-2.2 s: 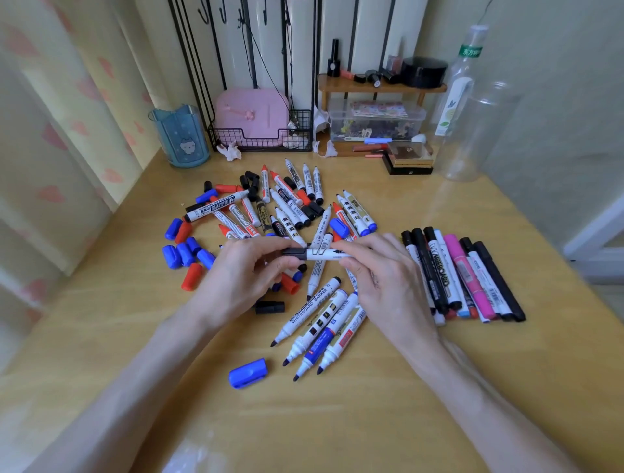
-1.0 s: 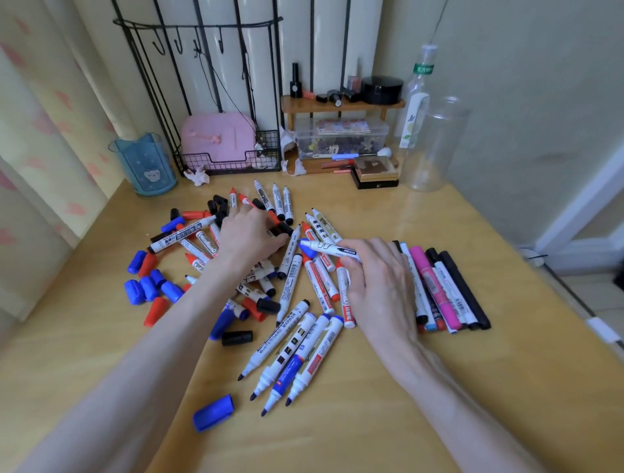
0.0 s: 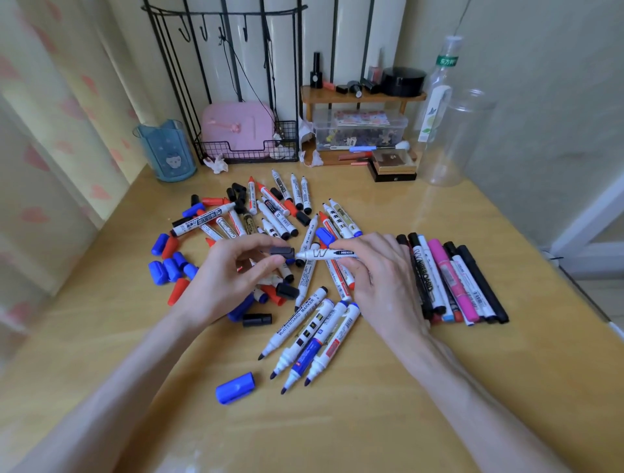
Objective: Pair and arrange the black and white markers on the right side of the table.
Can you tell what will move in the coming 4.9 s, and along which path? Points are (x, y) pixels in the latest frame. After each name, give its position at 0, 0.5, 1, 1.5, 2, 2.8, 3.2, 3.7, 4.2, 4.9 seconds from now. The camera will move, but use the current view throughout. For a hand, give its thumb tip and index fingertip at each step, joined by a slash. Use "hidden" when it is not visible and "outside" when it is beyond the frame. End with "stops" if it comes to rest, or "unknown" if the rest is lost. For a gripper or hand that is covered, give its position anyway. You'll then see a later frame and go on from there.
white marker with scribble logo: (329, 255) (325, 259) (315, 262) (342, 259) (398, 270) (384, 272) (385, 273) (383, 279) (382, 285) hidden
black marker cap: (283, 255) (289, 258) (279, 259) (312, 229) (388, 241) (373, 245) stops
white marker labeled WHITEBOARD: hidden hidden hidden hidden hidden (253, 279) (253, 279) (253, 279) (250, 277) (321, 252)
left hand: (278, 258)/(286, 245) (287, 262)/(294, 250) (297, 265)/(300, 256) (289, 262)/(287, 228) (284, 264)/(296, 249) (252, 258)/(266, 249) (239, 263)/(254, 256) (228, 285)/(232, 272) (227, 285)/(228, 272) (255, 272)/(261, 262)
right hand: (350, 260)/(339, 246) (342, 263)/(331, 247) (331, 265)/(321, 251) (335, 259)/(343, 256) (382, 261)/(392, 247) (374, 264)/(377, 253) (372, 265)/(373, 266) (344, 278)/(342, 269) (295, 297)/(299, 280) (318, 251)/(311, 265)

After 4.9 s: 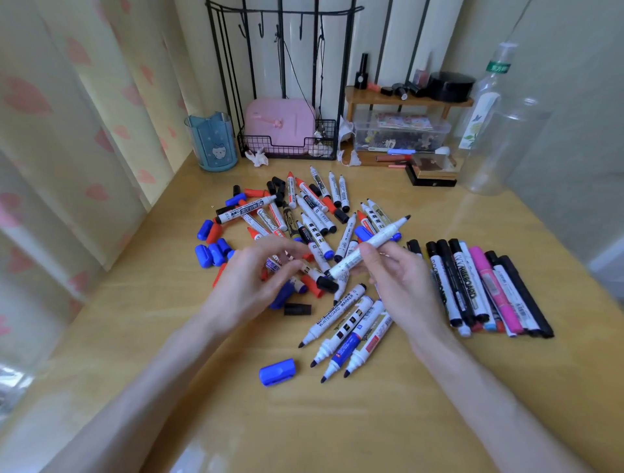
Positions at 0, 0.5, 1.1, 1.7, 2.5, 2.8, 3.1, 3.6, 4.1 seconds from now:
black marker cap: (327, 284) (318, 262) (316, 256) (317, 270) (415, 234) (417, 246) stops
white marker labeled WHITEBOARD: (367, 249) (373, 241) (362, 256) (348, 270) (423, 260) (423, 286) hidden hidden hidden
white marker with bold black print: (247, 209) (247, 209) (247, 209) (247, 209) (247, 209) (247, 209) (247, 209) (250, 207) (359, 258)
left hand: (301, 263)/(306, 253) (319, 268)/(317, 258) (312, 263)/(310, 255) (317, 278)/(320, 268) (314, 266)/(321, 257) (292, 260)/(300, 254) (281, 270)/(284, 269) (237, 214)/(226, 205) (350, 279)/(342, 282)
right hand: (365, 248)/(355, 261) (382, 250)/(373, 245) (398, 265)/(371, 240) (376, 280)/(352, 257) (413, 250)/(422, 244) (426, 252)/(438, 238) (396, 259)/(399, 248) (360, 272)/(361, 259) (362, 255)/(360, 270)

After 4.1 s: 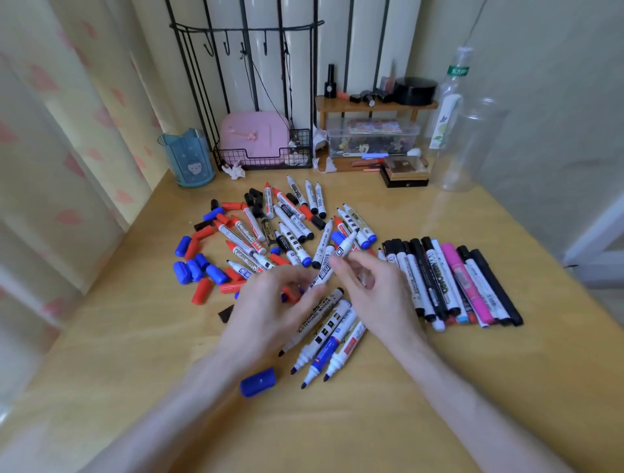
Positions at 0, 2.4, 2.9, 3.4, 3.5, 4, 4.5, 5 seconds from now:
white marker with bold black print: (331, 263) (357, 249) (360, 246) (371, 241) (374, 239) (376, 239) (352, 264) (347, 272)
black marker cap: (318, 222) (318, 222) (318, 222) (320, 218) (320, 220) (310, 214) (290, 268) (297, 277)
glossy black marker cap: hidden (267, 278) (286, 313) stops
left hand: (324, 284)/(317, 287) (262, 272)/(267, 286) (290, 309)/(288, 304) (311, 218)/(324, 209) (310, 218)/(325, 213) (314, 218)/(309, 210) (285, 281)/(270, 274) (294, 285)/(285, 280)
right hand: (333, 260)/(334, 275) (369, 243)/(355, 237) (368, 250)/(362, 235) (377, 247)/(375, 233) (380, 244)/(379, 230) (378, 244)/(379, 228) (340, 271)/(342, 256) (337, 280)/(337, 264)

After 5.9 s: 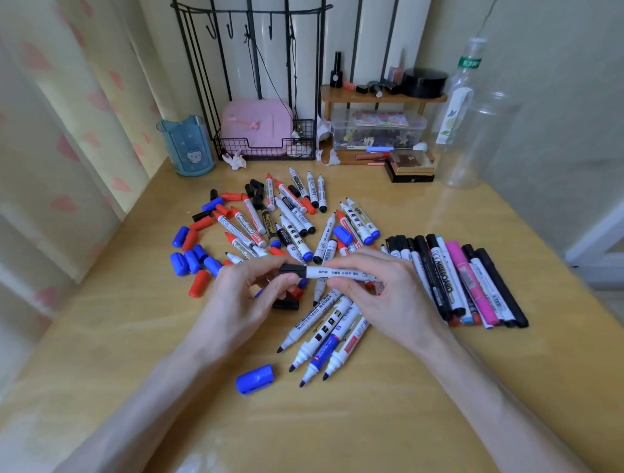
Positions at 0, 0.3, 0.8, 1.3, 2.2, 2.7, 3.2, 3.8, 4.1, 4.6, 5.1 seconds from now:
white marker with bold black print: (340, 274) (390, 255) (422, 262) hidden hidden hidden hidden hidden hidden hidden hidden
black marker cap: (293, 270) (360, 228) (415, 239) hidden hidden hidden hidden hidden hidden hidden hidden
glossy black marker cap: (286, 304) (286, 304) (286, 304) (286, 304) (283, 305) (284, 303) (269, 269) (281, 272) (280, 274) (285, 276) (279, 269)
white marker with black lettering: (310, 320) (310, 320) (310, 320) (310, 320) (306, 323) (309, 325) (321, 273) (327, 264) (329, 270) (325, 274) (316, 268)
left hand: (292, 275)/(301, 271) (290, 269)/(296, 249) (293, 268)/(302, 254) (248, 246)/(257, 238) (282, 310)/(284, 296) (285, 309)/(286, 297) (266, 275)/(267, 268) (280, 279)/(284, 274) (279, 280)/(286, 273) (284, 277)/(293, 272) (272, 265)/(282, 269)
right hand: (331, 282)/(327, 264) (376, 253)/(386, 255) (416, 248)/(432, 235) (351, 277)/(353, 262) (298, 321)/(297, 324) (298, 327)/(293, 327) (320, 268)/(313, 271) (336, 263)/(326, 255) (332, 271)/(325, 254) (331, 278)/(323, 260) (332, 270)/(321, 253)

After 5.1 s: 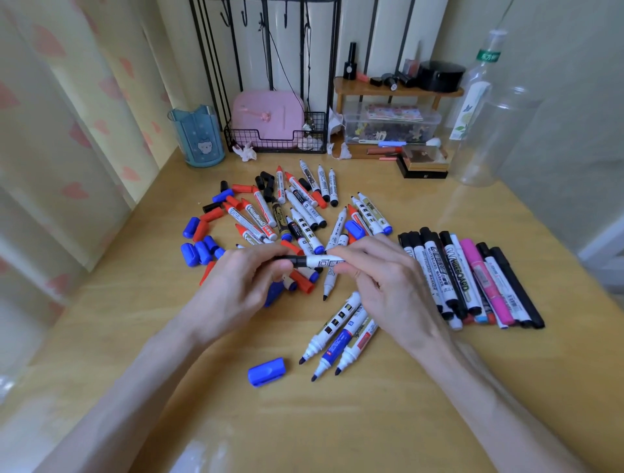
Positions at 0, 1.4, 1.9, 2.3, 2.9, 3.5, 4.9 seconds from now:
glossy black marker cap: (293, 261) (291, 311) stops
white marker with black lettering: (330, 261) (338, 266) (327, 265) (326, 269) (330, 270) (358, 273) hidden
black marker cap: hidden (238, 293) (276, 269) (287, 268) (293, 268) (316, 253) hidden
left hand: (286, 258)/(295, 262) (249, 300)/(238, 290) (275, 277)/(277, 265) (292, 277)/(297, 262) (299, 267)/(305, 261) (320, 274)/(319, 236) (277, 255)/(288, 243)
right hand: (346, 264)/(335, 247) (342, 273)/(337, 255) (341, 271)/(332, 253) (335, 273)/(327, 254) (341, 274)/(331, 253) (342, 271)/(347, 267) (365, 267)/(360, 250)

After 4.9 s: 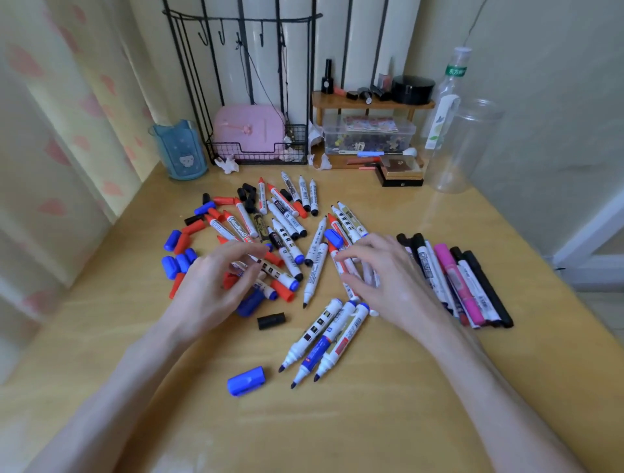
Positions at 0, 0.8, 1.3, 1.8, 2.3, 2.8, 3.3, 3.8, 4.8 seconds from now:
glossy black marker cap: (271, 320) (269, 284) (271, 280) (277, 276) (277, 268) (274, 302) (267, 309) stops
white marker with small black text: (315, 274) (317, 258) (320, 275) (315, 275) (313, 267) (326, 257) (324, 264) (307, 231) (311, 208)
black marker cap: hidden hidden hidden hidden hidden hidden hidden (243, 196) (252, 223)
left hand: (257, 265)/(268, 253) (275, 290)/(268, 283) (276, 284)/(277, 278) (281, 276)/(287, 274) (275, 268)/(284, 263) (277, 309)/(281, 298) (255, 278)/(253, 277) (245, 197)/(241, 196) (256, 231)/(258, 223)
right hand: (343, 275)/(338, 258) (321, 261)/(315, 252) (325, 277)/(316, 262) (326, 280)/(317, 262) (333, 269)/(320, 256) (352, 260)/(339, 246) (335, 269)/(329, 254) (302, 236)/(299, 221) (312, 211)/(302, 199)

